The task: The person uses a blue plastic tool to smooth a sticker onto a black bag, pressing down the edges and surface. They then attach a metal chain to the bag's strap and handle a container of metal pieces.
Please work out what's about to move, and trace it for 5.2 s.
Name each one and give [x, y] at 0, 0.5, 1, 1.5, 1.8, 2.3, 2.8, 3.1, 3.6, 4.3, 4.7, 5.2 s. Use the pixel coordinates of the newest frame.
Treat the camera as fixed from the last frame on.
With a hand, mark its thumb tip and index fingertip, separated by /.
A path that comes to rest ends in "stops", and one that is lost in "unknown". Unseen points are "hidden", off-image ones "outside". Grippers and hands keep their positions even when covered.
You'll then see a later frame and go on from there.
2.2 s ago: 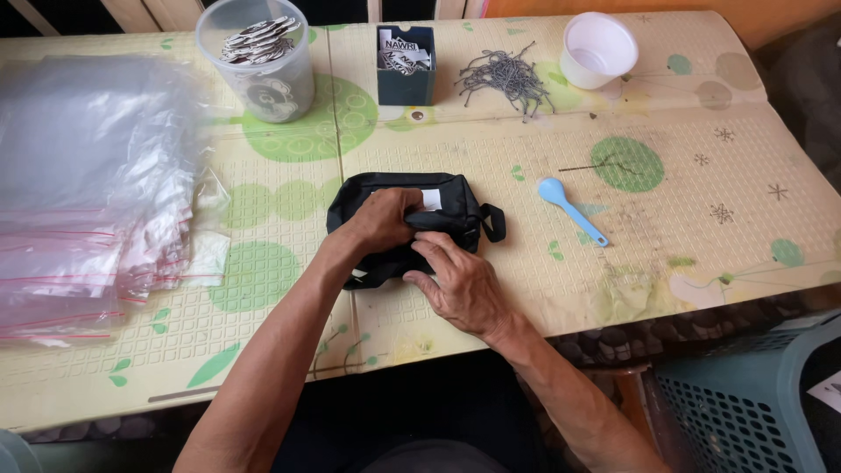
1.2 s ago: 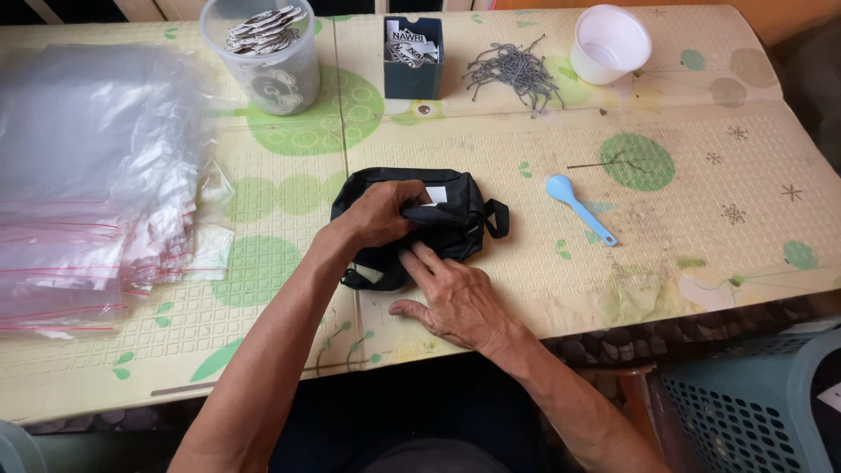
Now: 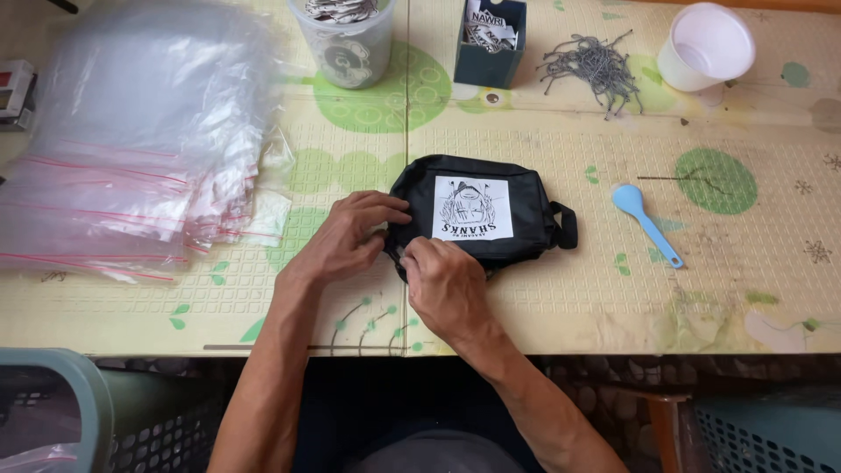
left hand: [384, 236]/[411, 224] [391, 224]/[407, 216] [379, 226]/[405, 216] [389, 237]/[406, 218] [383, 235]/[393, 224] [432, 237]/[437, 226] [478, 253]/[475, 246] [483, 253]/[481, 248] [481, 261]/[483, 257] [489, 258]/[486, 252] stops
right hand: [404, 257]/[407, 259] [391, 244]/[409, 228] [393, 251]/[407, 243] [399, 241]/[406, 241] [440, 254]/[441, 255] [515, 255]/[535, 259] [521, 252]/[532, 252] [527, 242]/[543, 244] [526, 227]/[548, 195] [533, 262]/[548, 261] [529, 258]/[540, 259] [528, 258]/[535, 258]

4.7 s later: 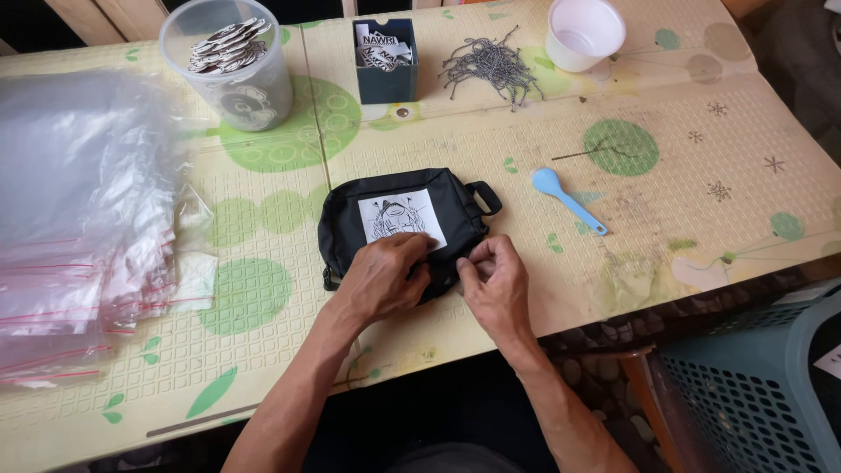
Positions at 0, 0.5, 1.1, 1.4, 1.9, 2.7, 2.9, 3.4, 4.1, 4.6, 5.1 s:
left hand: [426, 270]/[421, 264] [427, 268]/[422, 266] [438, 273]/[436, 258] [443, 275]/[441, 260] [423, 267]/[423, 255] [445, 256]/[443, 251] [442, 253]/[437, 252] [435, 254]/[434, 254] [439, 242]/[440, 246] [429, 269]/[430, 265] [426, 271]/[430, 261]
right hand: [464, 260]/[475, 258] [462, 260]/[470, 258] [460, 266]/[474, 257] [468, 263]/[478, 257] [456, 260]/[477, 252] [468, 252]/[490, 236] [466, 244]/[493, 219] [467, 230]/[488, 210] [436, 266]/[443, 260] [452, 258]/[461, 260] [467, 254]/[484, 252]

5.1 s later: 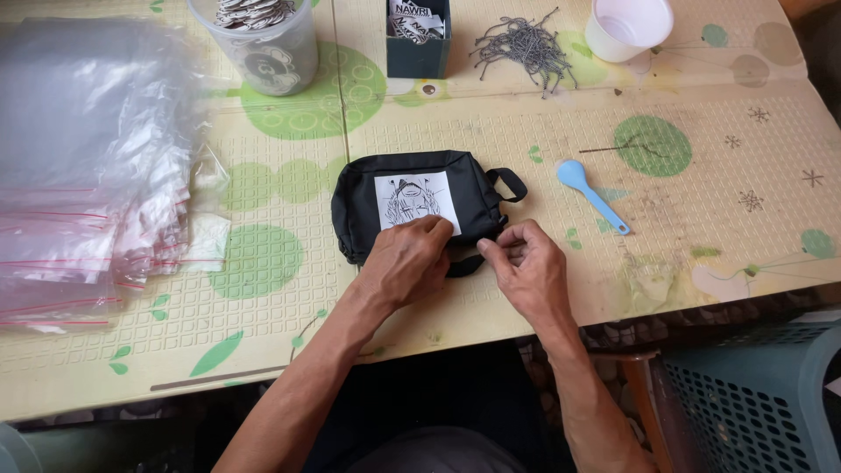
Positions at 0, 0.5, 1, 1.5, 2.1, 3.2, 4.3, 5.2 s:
left hand: [440, 254]/[445, 245] [451, 248]/[449, 245] [451, 246]/[447, 241] [453, 244]/[447, 241] [452, 248]/[452, 245] [449, 247]/[451, 245] [446, 245]/[459, 240] [464, 240]/[462, 238]
right hand: [484, 241]/[500, 241] [490, 240]/[502, 237] [473, 246]/[485, 240] [494, 242]/[508, 248] [491, 238]/[501, 231] [500, 236]/[499, 234] [472, 245]/[471, 245] [485, 243]/[491, 249]

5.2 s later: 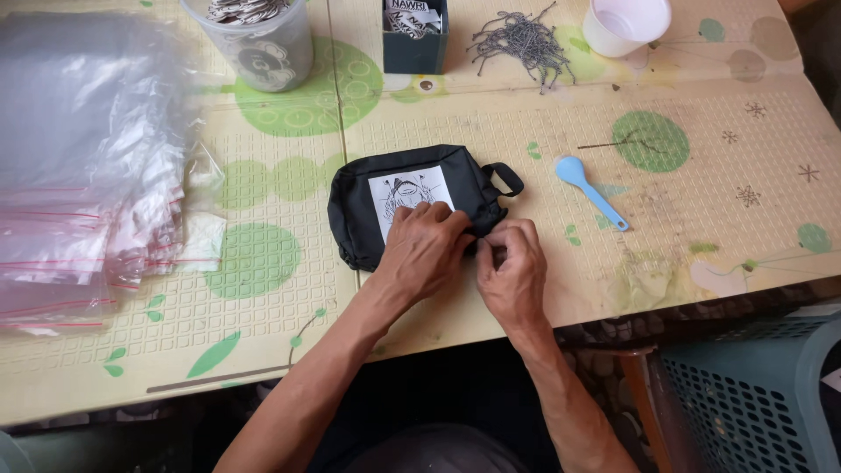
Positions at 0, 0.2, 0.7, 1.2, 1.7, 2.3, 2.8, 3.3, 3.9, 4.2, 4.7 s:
black zip pouch with white label: [413, 206] [411, 206] [408, 204] [406, 205] [407, 204] [383, 191] stops
short metal ball chain: hidden hidden hidden hidden hidden hidden hidden hidden hidden [539, 18] [546, 2]
left hand: [463, 237]/[461, 236] [464, 238]/[458, 234] [466, 231]/[488, 209] [466, 228]/[466, 217] [460, 239]/[470, 239] [429, 224]/[435, 228] [446, 227]/[440, 228] [456, 166]/[434, 212] [449, 177]/[435, 208] stops
right hand: [484, 240]/[490, 246] [488, 241]/[493, 247] [487, 232]/[491, 234] [489, 230]/[492, 234] [487, 235]/[493, 241] [453, 218]/[448, 214] [454, 215]/[446, 210] [554, 68]/[552, 65] [560, 23]/[553, 20] [553, 17]/[546, 10] outside

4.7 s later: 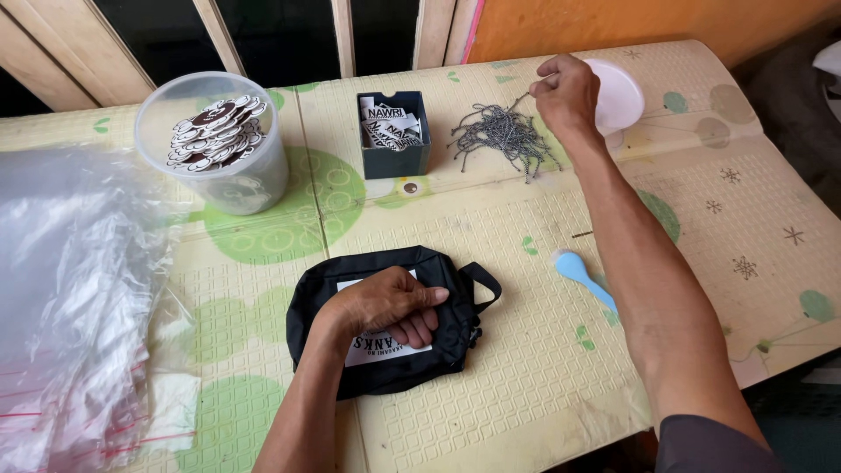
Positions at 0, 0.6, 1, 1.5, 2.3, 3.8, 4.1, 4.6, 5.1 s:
short metal ball chain: [522, 97] [527, 91] [483, 164] [414, 253] [406, 258] [406, 243] [404, 243] [422, 253] [508, 361]
left hand: [450, 293]/[433, 332] [447, 292]/[431, 328] [415, 245]/[402, 258] [405, 254]/[407, 241] [399, 241]/[385, 230] [403, 239]/[390, 217] [400, 235]/[386, 221] [413, 244]/[397, 241] [450, 363]/[454, 348]
right hand: [537, 85]/[538, 75] [543, 74]/[539, 61] [483, 153]/[491, 129] [410, 254]/[414, 228] [403, 250]/[407, 242] [411, 239]/[412, 245] [410, 240]/[412, 246] [424, 250]/[426, 255] [499, 361]/[500, 361]

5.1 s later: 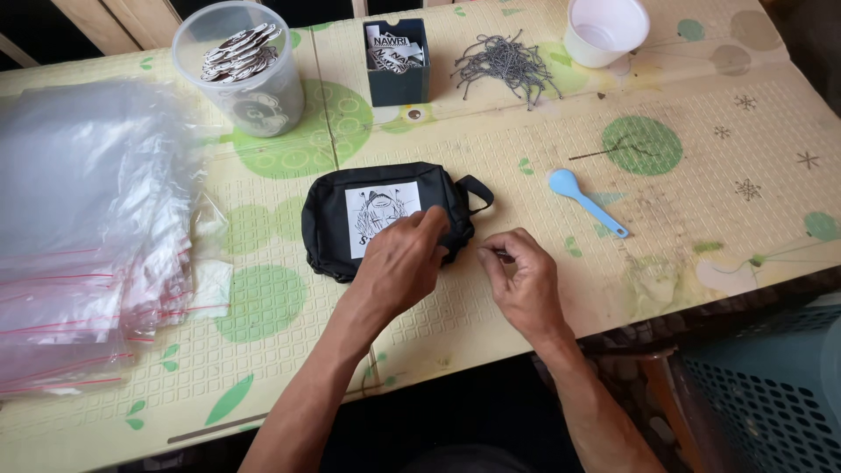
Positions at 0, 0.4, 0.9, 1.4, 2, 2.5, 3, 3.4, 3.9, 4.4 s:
short metal ball chain: [489, 250] [472, 262] [462, 265] [451, 248] [448, 251] [445, 252] [445, 253] [444, 253] [446, 249] [439, 243]
left hand: [439, 254]/[440, 237] [434, 268]/[437, 266] [448, 267]/[442, 267] [438, 256]/[433, 244] stops
right hand: [481, 250]/[481, 249] [470, 260]/[471, 263] [465, 265]/[466, 269] [456, 250]/[454, 253] [452, 249]/[456, 256] [449, 251]/[452, 257] [448, 249]/[451, 257] [448, 248]/[450, 256] [454, 243]/[446, 239] [451, 244]/[441, 239]

